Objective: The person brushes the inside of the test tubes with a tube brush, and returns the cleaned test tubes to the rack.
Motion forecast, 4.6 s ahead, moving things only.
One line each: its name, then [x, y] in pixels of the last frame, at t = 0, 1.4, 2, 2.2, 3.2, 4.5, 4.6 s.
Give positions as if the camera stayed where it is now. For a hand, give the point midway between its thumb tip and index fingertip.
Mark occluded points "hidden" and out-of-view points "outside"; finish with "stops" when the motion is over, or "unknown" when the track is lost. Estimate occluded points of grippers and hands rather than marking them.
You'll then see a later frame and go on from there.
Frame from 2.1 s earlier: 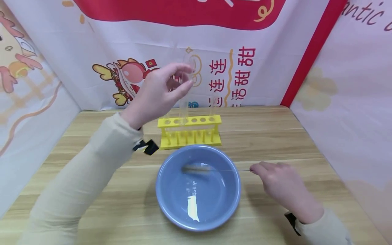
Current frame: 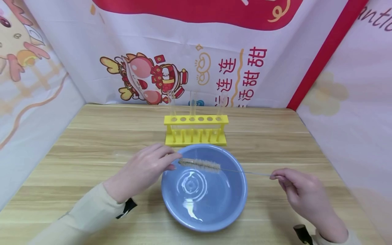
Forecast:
wire tube brush with tan bristles: [225, 169] [208, 167] [196, 167] [193, 167] [193, 170] [199, 163] [199, 163]
clear glass test tube: [153, 159] [166, 159] [179, 163] [180, 164] [178, 167] [172, 159] [171, 158]
left hand: [176, 164] [188, 164] [202, 170] [204, 172] [190, 172] [180, 162] [179, 161]
right hand: [270, 177] [247, 176] [234, 175] [231, 176] [235, 170] [241, 172] [243, 171]

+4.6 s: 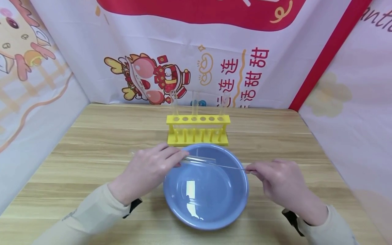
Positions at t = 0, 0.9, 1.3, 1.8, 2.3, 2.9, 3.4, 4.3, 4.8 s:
wire tube brush with tan bristles: [201, 162] [212, 164] [216, 165] [217, 165] [217, 167] [217, 171] [215, 171] [198, 170] [189, 169]
clear glass test tube: [173, 157] [166, 156] [164, 156] [164, 157] [162, 161] [162, 162] [162, 162] [169, 163] [173, 164]
left hand: [181, 160] [173, 159] [170, 158] [168, 158] [168, 162] [170, 164] [172, 165] [177, 166] [179, 169]
right hand: [244, 171] [257, 173] [261, 175] [262, 174] [269, 169] [271, 171] [265, 173] [249, 173] [235, 176]

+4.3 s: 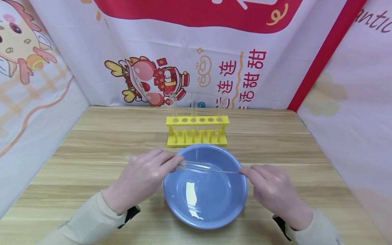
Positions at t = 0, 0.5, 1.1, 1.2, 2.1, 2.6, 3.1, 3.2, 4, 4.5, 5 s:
wire tube brush with tan bristles: [197, 169] [188, 168] [186, 168] [186, 168] [188, 170] [191, 167] [197, 166] [198, 166] [212, 171] [215, 173] [215, 170]
clear glass test tube: [169, 163] [172, 164] [171, 165] [171, 165] [170, 166] [166, 164] [164, 163] [164, 163] [161, 165] stops
left hand: [176, 166] [179, 168] [180, 169] [180, 168] [178, 171] [174, 167] [172, 166] [171, 166] [169, 167] [167, 167] [165, 167]
right hand: [247, 171] [233, 175] [226, 173] [226, 172] [233, 167] [237, 165] [243, 167] [245, 167] [257, 178] [262, 180] [266, 173]

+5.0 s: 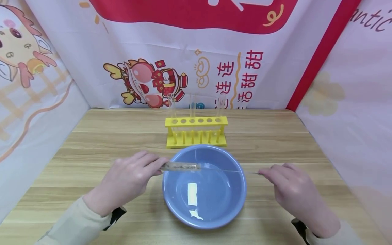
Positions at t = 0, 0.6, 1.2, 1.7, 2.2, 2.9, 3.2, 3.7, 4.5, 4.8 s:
wire tube brush with tan bristles: [213, 169] [214, 173] [211, 176] [204, 176] [195, 176] [189, 176] [187, 176] [186, 174] [191, 174] [193, 173]
clear glass test tube: [157, 166] [158, 168] [161, 170] [164, 170] [168, 171] [175, 171] [174, 172] [174, 171] [171, 170] [168, 169]
left hand: [163, 167] [166, 169] [171, 170] [175, 169] [176, 170] [184, 172] [182, 174] [181, 173] [178, 174] [176, 172]
right hand: [262, 171] [262, 172] [257, 173] [249, 178] [238, 182] [230, 183] [230, 180] [229, 174] [235, 176] [243, 177]

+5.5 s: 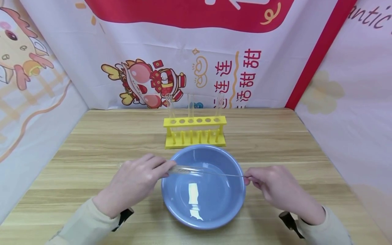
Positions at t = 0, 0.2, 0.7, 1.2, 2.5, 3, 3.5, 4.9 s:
wire tube brush with tan bristles: [203, 172] [205, 172] [210, 171] [212, 172] [241, 180] [244, 180] [246, 179] [245, 182]
clear glass test tube: [160, 167] [159, 167] [157, 166] [153, 166] [174, 143] [205, 92] [210, 91] [210, 111]
left hand: [170, 170] [169, 169] [164, 168] [159, 168] [181, 147] [208, 98] [212, 94] [210, 106]
right hand: [248, 180] [251, 180] [256, 179] [260, 180] [286, 189] stops

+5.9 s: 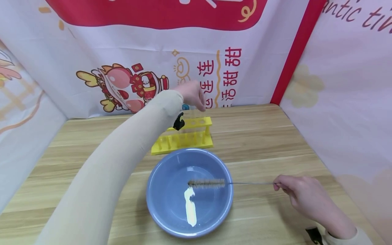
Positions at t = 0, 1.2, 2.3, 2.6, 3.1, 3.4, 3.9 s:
wire tube brush with tan bristles: [232, 183] [209, 169] [218, 164] [220, 164] [218, 163] [214, 166] [213, 168]
clear glass test tube: [203, 114] [159, 122] [124, 166] [120, 170] [114, 174] [115, 175] [118, 175]
left hand: [201, 109] [185, 108] [141, 163] [136, 167] [132, 173] [131, 174] [135, 174]
right hand: [274, 188] [251, 170] [263, 162] [266, 162] [269, 162] [268, 165] [266, 170]

